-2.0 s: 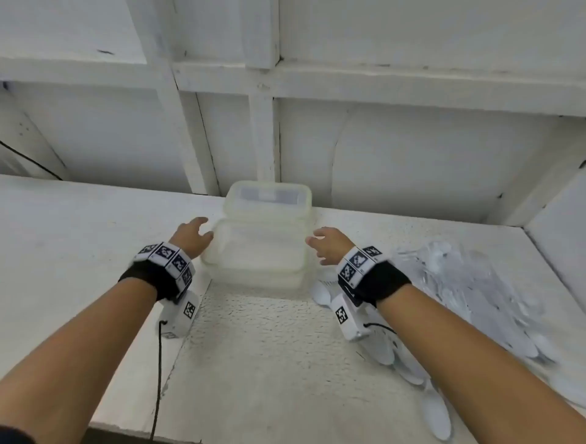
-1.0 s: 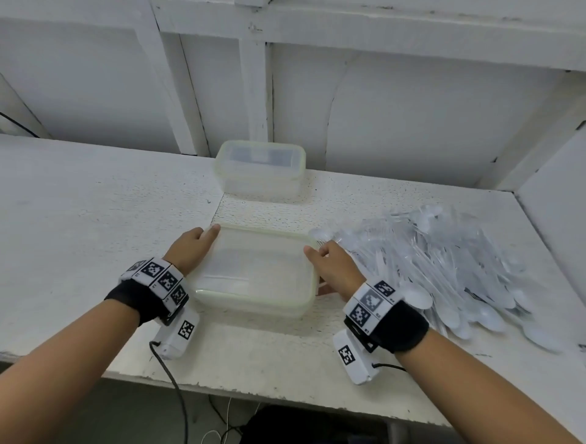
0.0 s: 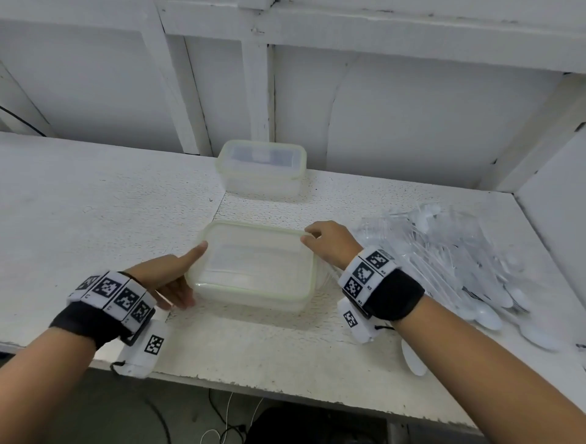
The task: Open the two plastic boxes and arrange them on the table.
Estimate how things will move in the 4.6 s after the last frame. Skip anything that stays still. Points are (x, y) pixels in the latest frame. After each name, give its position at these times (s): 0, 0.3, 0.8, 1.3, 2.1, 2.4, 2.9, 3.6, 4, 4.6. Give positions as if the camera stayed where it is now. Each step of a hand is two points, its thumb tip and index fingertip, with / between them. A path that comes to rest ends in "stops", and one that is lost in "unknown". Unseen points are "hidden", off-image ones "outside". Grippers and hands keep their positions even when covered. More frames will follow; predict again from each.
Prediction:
large clear plastic box: (255, 274) (257, 270) (262, 271) (261, 270) (260, 269) (245, 251) (257, 242) (255, 247) (250, 242) (249, 244)
large green-rimmed lid: (255, 260) (253, 257) (262, 258) (261, 260) (274, 201) (303, 210) (267, 266) (256, 262) stops
left hand: (206, 244)/(195, 295) (202, 235)/(203, 261) (233, 217)/(224, 234) (232, 218)/(224, 240) (226, 234)/(211, 229) (210, 241)/(212, 239) (216, 241)/(213, 240) (206, 208)/(210, 224) (191, 231)/(199, 246) (201, 159)/(202, 164)
right hand: (302, 235)/(304, 239) (300, 247)/(304, 258) (296, 220)/(293, 239) (298, 219)/(303, 230) (285, 241)/(282, 214) (325, 208)/(317, 193) (317, 236)/(304, 242) (294, 258)/(302, 247) (302, 233)/(304, 221) (308, 174)/(304, 166)

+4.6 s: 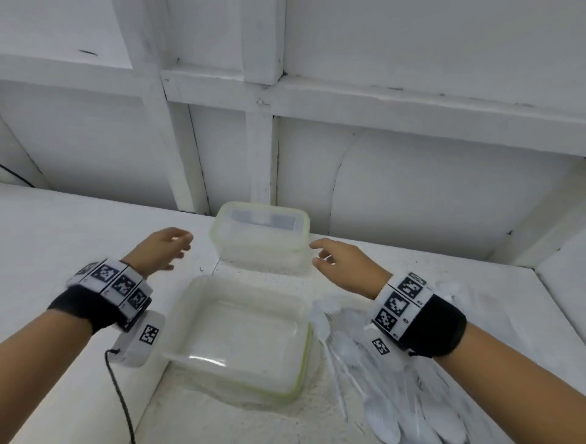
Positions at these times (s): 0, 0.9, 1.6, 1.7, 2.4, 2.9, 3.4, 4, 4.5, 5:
small clear plastic box: (262, 240) (260, 247) (257, 244) (258, 244) (259, 242) (252, 250) (248, 249) (247, 251) (248, 254) (238, 242)
small green-rimmed lid: (262, 224) (260, 234) (257, 232) (258, 232) (259, 231) (249, 241) (245, 241) (244, 244) (235, 205) (296, 222)
left hand: (191, 233)/(193, 237) (229, 208)/(223, 222) (216, 212)/(207, 242) (218, 220)/(209, 247) (219, 224)/(212, 248) (216, 235)/(211, 249) (214, 239)/(216, 250) (215, 241)/(214, 251) (216, 181)/(224, 199) (196, 240)/(195, 240)
right hand: (312, 258)/(308, 245) (299, 216)/(307, 223) (301, 212)/(311, 221) (302, 212)/(309, 226) (302, 214)/(309, 227) (278, 235)/(291, 245) (275, 222)/(279, 237) (280, 224)/(282, 228) (249, 230)/(247, 209) (315, 210)/(309, 195)

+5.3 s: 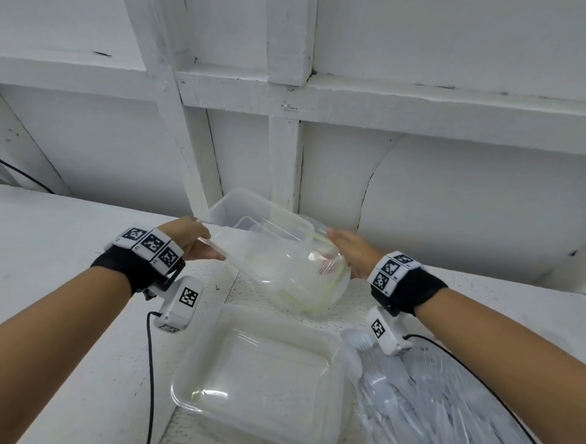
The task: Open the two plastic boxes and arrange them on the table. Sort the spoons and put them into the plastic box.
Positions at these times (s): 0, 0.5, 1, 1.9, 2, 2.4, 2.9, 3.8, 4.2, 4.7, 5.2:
large clear plastic box: (262, 373) (262, 373) (262, 373) (262, 373) (262, 373) (261, 371) (250, 369) (259, 338) (260, 343) stops
large green-rimmed lid: (268, 389) (268, 389) (268, 389) (268, 389) (268, 389) (266, 385) (256, 384) (264, 349) stops
small clear plastic box: (259, 238) (279, 264) (279, 255) stops
small green-rimmed lid: (307, 270) (285, 281) (279, 270) (284, 267) stops
left hand: (204, 236)/(205, 239) (234, 249)/(231, 248) (234, 237)/(234, 247) (213, 267)/(212, 284) (213, 290)/(210, 313) (209, 324)/(209, 344) (195, 326)/(196, 347) (207, 295)/(210, 313) (194, 282)/(198, 277) (366, 426)/(358, 432) (355, 402)/(346, 427)
right hand: (325, 228)/(322, 236) (332, 247)/(333, 263) (326, 251)/(323, 257) (350, 298)/(344, 305) (351, 335)/(347, 344) (335, 378)/(338, 374) (329, 379)/(333, 374) (326, 330)/(329, 349) (358, 333)/(355, 329) outside outside

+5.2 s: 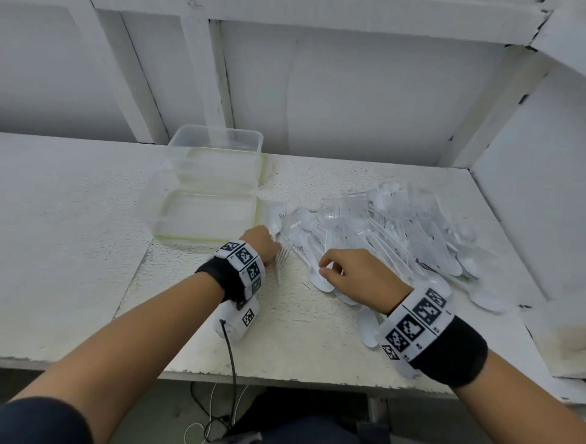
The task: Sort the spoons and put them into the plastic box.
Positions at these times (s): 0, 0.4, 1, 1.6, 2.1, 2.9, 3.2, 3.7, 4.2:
white plastic spoons with a fork: (274, 229) (260, 238) (249, 236) (325, 245) (309, 237) (355, 271) (347, 276) (350, 262) (350, 209)
bunch of white plastic spoons: (320, 277) (323, 277) (310, 243) (382, 202) (359, 283) (438, 183) (444, 173) (409, 187) (412, 254)
left hand: (278, 242)/(270, 254) (252, 252)/(252, 251) (240, 244)/(238, 253) (311, 258)/(316, 244) (295, 242)/(295, 248) (347, 264)/(356, 252) (337, 263)/(343, 253) (339, 254)/(345, 249) (338, 220)/(336, 227)
right hand: (319, 266)/(318, 264) (339, 312)/(332, 291) (312, 231)/(315, 239) (375, 213)/(378, 192) (373, 274)/(361, 258) (436, 171)/(422, 179) (444, 148)/(435, 167) (396, 194)/(390, 182) (398, 259)/(390, 273)

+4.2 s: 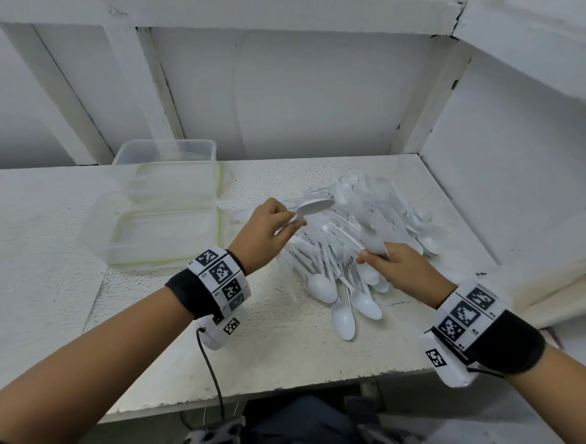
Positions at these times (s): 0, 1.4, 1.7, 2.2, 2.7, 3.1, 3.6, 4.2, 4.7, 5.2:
white plastic spoons with a fork: (309, 208) (301, 192) (306, 193) (345, 307) (336, 240) (294, 204) (292, 210) (288, 200) (290, 199) (297, 224)
bunch of white plastic spoons: (374, 244) (361, 310) (403, 224) (384, 187) (396, 172) (362, 180) (321, 190) (330, 189) (318, 195) (316, 194)
left hand: (299, 221)/(299, 227) (305, 200)/(302, 207) (305, 208)/(303, 221) (329, 301)/(334, 292) (333, 255)/(325, 260) (296, 211)/(303, 220) (299, 219)/(302, 224) (285, 213)/(289, 223) (289, 211)/(290, 220) (294, 223)/(312, 229)
right hand: (361, 250)/(356, 264) (367, 309)/(352, 295) (379, 235)/(384, 251) (373, 188)/(360, 200) (378, 174)/(378, 186) (343, 183)/(335, 196) (311, 192)/(305, 195) (328, 186)/(322, 186) (313, 193)/(308, 203) (309, 195)/(306, 199)

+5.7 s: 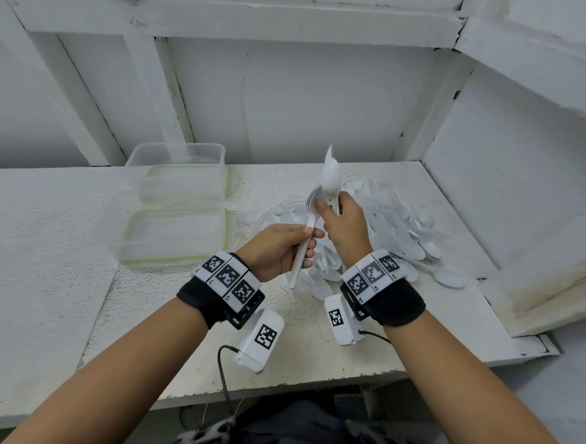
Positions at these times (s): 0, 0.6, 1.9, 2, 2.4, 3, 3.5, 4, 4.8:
white plastic spoons with a fork: (307, 231) (298, 215) (284, 213) (282, 213) (256, 206) (187, 173) (157, 238) (153, 241) (150, 243)
bunch of white plastic spoons: (331, 188) (320, 188) (288, 217) (286, 217) (259, 208) (187, 173) (157, 238) (153, 241) (150, 243)
left hand: (312, 230)/(324, 236) (304, 221)/(311, 221) (295, 222)/(298, 223) (294, 222)/(298, 226) (275, 211)/(281, 214) (143, 181)/(152, 188) (110, 206)/(116, 215) stops
right hand: (319, 194)/(323, 198) (317, 200)/(313, 196) (300, 216)/(297, 202) (299, 217)/(293, 202) (274, 221)/(277, 199) (217, 179)/(212, 172) (185, 231)/(180, 229) (187, 236)/(178, 240) (179, 234)/(172, 233)

